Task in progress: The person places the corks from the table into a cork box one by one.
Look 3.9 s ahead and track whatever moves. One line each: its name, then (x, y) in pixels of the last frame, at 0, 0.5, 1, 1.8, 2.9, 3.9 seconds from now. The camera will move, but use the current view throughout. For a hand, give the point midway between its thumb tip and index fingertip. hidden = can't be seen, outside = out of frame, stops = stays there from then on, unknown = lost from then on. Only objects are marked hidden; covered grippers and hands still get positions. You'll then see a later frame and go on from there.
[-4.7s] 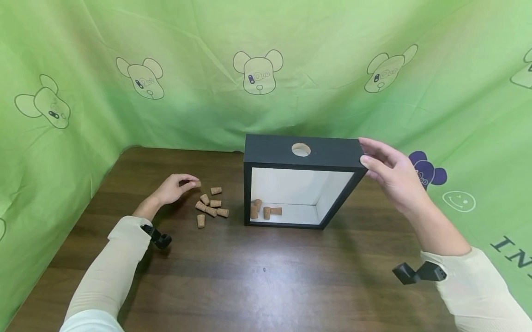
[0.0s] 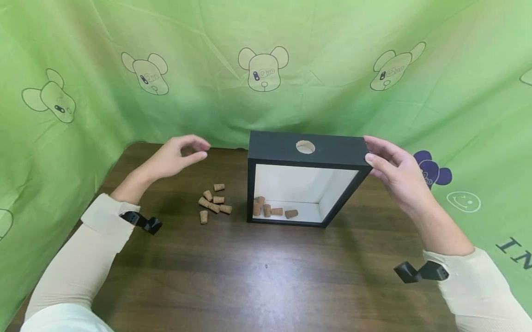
brown cork: (204, 217) (204, 217) (204, 217) (203, 220) (196, 196) (203, 152)
left hand: (222, 151) (210, 192) (215, 214) (218, 221) (212, 198) (224, 153)

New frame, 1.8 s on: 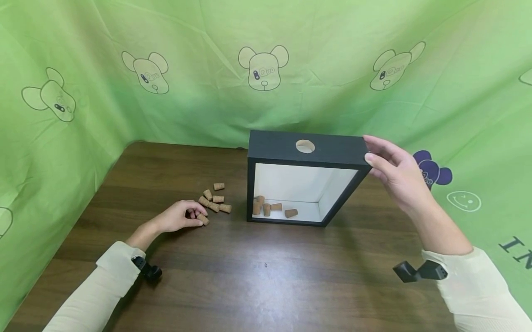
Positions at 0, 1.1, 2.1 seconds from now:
brown cork: (203, 219) (196, 195) (203, 151)
left hand: (218, 220) (212, 197) (224, 152)

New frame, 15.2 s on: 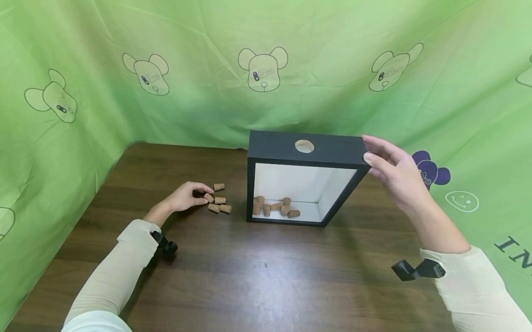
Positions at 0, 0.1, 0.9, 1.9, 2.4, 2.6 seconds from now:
brown cork: (209, 197) (209, 197) (200, 189) (197, 158) (209, 137) hidden
left hand: (225, 197) (224, 197) (217, 189) (215, 158) (229, 138) unknown

